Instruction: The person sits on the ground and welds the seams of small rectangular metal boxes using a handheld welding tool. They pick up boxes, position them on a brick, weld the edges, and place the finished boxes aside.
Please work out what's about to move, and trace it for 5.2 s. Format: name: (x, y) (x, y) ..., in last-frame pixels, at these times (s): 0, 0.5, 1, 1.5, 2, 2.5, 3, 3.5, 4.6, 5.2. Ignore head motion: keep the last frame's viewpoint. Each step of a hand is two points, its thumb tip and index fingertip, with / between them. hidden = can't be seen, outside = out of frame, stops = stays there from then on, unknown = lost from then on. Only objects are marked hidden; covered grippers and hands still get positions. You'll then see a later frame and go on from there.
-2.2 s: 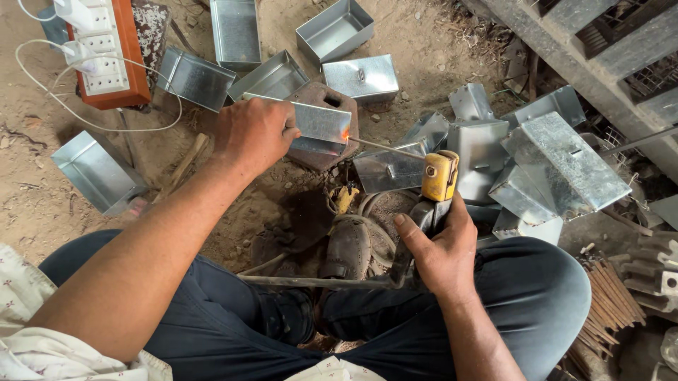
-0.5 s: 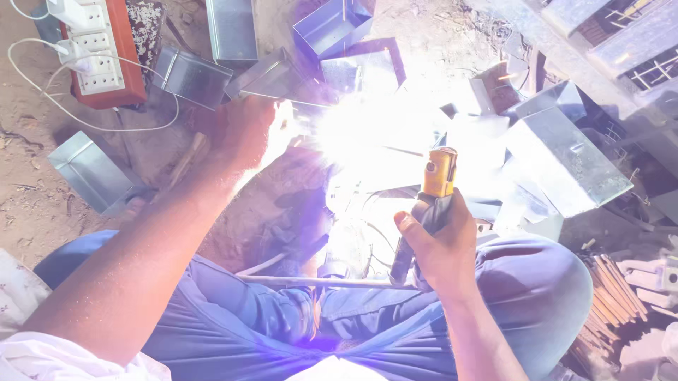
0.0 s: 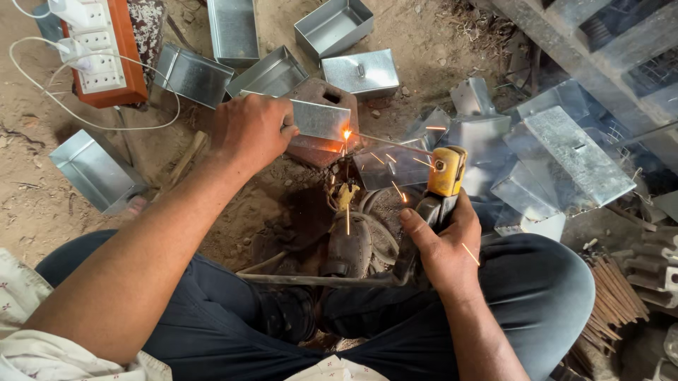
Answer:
yellow and black welding electrode holder: (439, 198) (437, 199) (441, 200) (452, 198) (438, 199) (438, 199) (456, 197) (439, 192) stops
right hand: (405, 215)/(426, 203) (406, 217)/(426, 192) (408, 216)/(425, 195) (415, 211)/(435, 194) (407, 215)/(424, 196) (409, 214)/(427, 199) (417, 208)/(437, 194) (402, 204)/(427, 185) (401, 205)/(424, 177) (400, 207)/(422, 198)

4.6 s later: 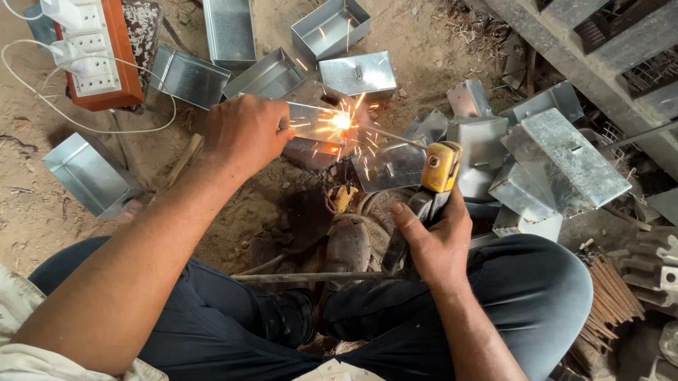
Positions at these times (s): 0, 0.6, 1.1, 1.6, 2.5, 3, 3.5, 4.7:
yellow and black welding electrode holder: (433, 194) (432, 194) (455, 191) (444, 172) (432, 204) (435, 204) (428, 203) (449, 198)
left hand: (292, 134)/(283, 124) (291, 131)/(280, 126) (291, 133)/(281, 123) (294, 150)/(304, 104) (293, 146)/(292, 124) (292, 140)/(286, 129) (290, 129)/(285, 122) (295, 143)/(282, 128)
right hand: (399, 206)/(421, 178) (397, 208)/(419, 198) (417, 199)/(439, 187) (404, 185)/(427, 167) (396, 214)/(418, 194) (397, 211)/(422, 193) (395, 215)/(415, 198) (410, 204)/(433, 190)

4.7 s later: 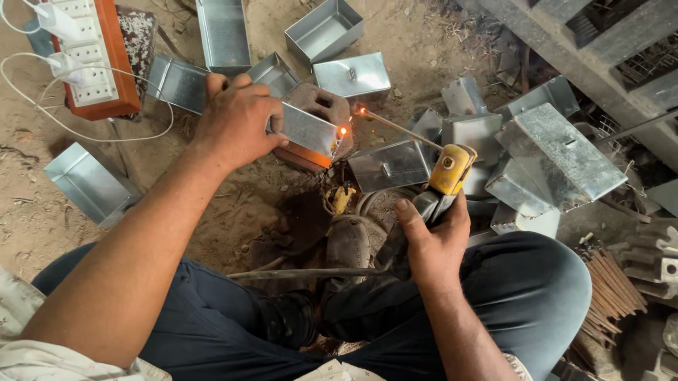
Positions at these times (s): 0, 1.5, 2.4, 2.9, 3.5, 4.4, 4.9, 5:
yellow and black welding electrode holder: (441, 194) (442, 191) (449, 189) (456, 197) (350, 195) (267, 191) (275, 201) (275, 201)
rectangular sheet metal box: (297, 130) (303, 132) (304, 114) (294, 116) (294, 116) (294, 116) (298, 108) (301, 108)
left hand: (286, 146)/(272, 132) (283, 145)/(280, 136) (295, 81)/(300, 84) (193, 30)/(201, 22) (329, 332)/(306, 312) (294, 303)/(284, 285) (296, 301)/(281, 276) (297, 301)/(282, 278)
right hand: (402, 201)/(425, 186) (405, 200)/(427, 180) (413, 201)/(434, 182) (418, 209)/(435, 193) (325, 220)/(321, 219) (252, 205)/(263, 196) (300, 136)/(294, 134) (303, 136)/(301, 134)

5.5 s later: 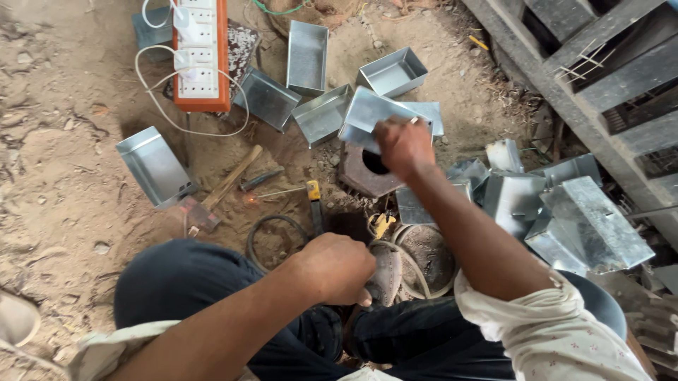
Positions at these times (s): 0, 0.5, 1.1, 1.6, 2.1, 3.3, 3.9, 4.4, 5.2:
rectangular sheet metal box: (381, 120) (435, 129) (445, 147) stops
left hand: (366, 309)/(351, 284) (447, 299)/(447, 218) (525, 358)/(517, 304) outside outside outside (509, 374)/(552, 309) unknown
right hand: (386, 134)/(383, 138) (431, 98)/(440, 84) (534, 59)/(524, 66) (533, 120)/(527, 137) (516, 141)/(512, 145) (476, 155)/(482, 147) (442, 158)/(442, 151) outside outside

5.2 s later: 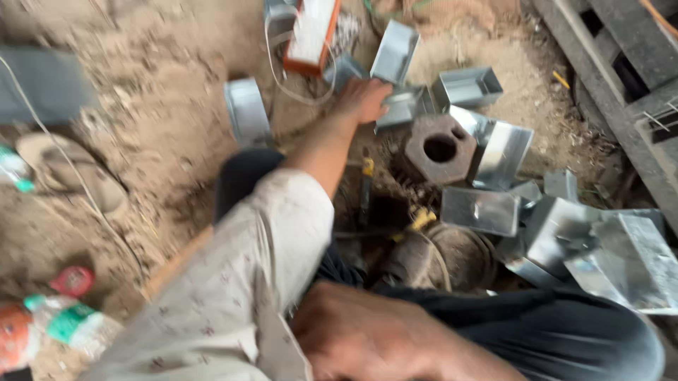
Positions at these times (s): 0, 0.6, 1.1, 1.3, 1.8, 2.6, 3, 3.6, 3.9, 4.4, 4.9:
left hand: (386, 99)/(380, 93) (354, 106)/(349, 102) (353, 104)/(350, 102) (350, 102)/(348, 100) (348, 94)/(346, 94) (367, 87)/(366, 88) (369, 87)/(368, 87) (385, 116)/(382, 112) (342, 124)/(343, 108) (249, 154)/(246, 141) (239, 147)/(241, 147)
right hand: (288, 347)/(301, 334) (314, 289)/(302, 281) (311, 277)/(319, 252) (320, 250)/(337, 235) (320, 286)/(330, 246) (339, 227)/(361, 213) (343, 261)/(336, 233) (276, 312)/(261, 301) (407, 198)/(409, 149) (444, 172)/(449, 134) (446, 169)/(452, 139)

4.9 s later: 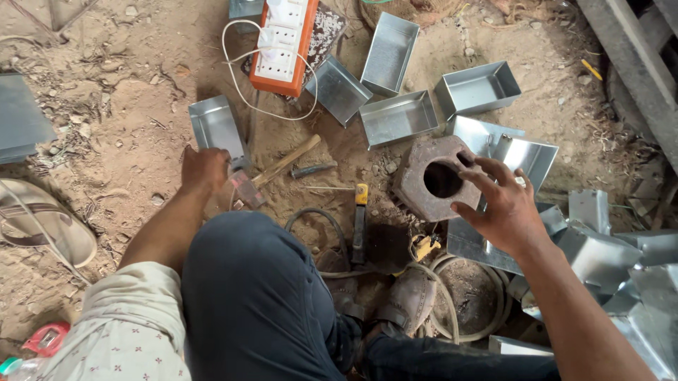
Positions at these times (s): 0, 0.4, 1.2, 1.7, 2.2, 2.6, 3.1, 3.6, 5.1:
yellow and black welding electrode holder: (360, 216) (360, 216) (360, 216) (360, 216) (360, 216) (360, 216) (360, 216) (360, 216) (387, 239)
rectangular sheet metal box: (218, 131) (184, 180) (478, 208) (507, 214) (522, 218) (530, 220) (546, 221) (504, 211) (506, 216)
left hand: (224, 163)/(227, 163) (188, 128)/(187, 122) (443, 125)/(445, 121) (484, 165)/(484, 161) (467, 196)/(483, 159) (447, 197)/(480, 147) (443, 186)/(482, 144) (447, 182)/(485, 143) (449, 182)/(480, 137)
right hand: (455, 208)/(463, 171) (456, 211)/(466, 173) (517, 223)/(536, 198) (472, 234)/(519, 179) (471, 206)/(516, 169) (475, 201)/(517, 168) (469, 205)/(506, 172) (461, 215)/(482, 214) (379, 241)/(376, 243)

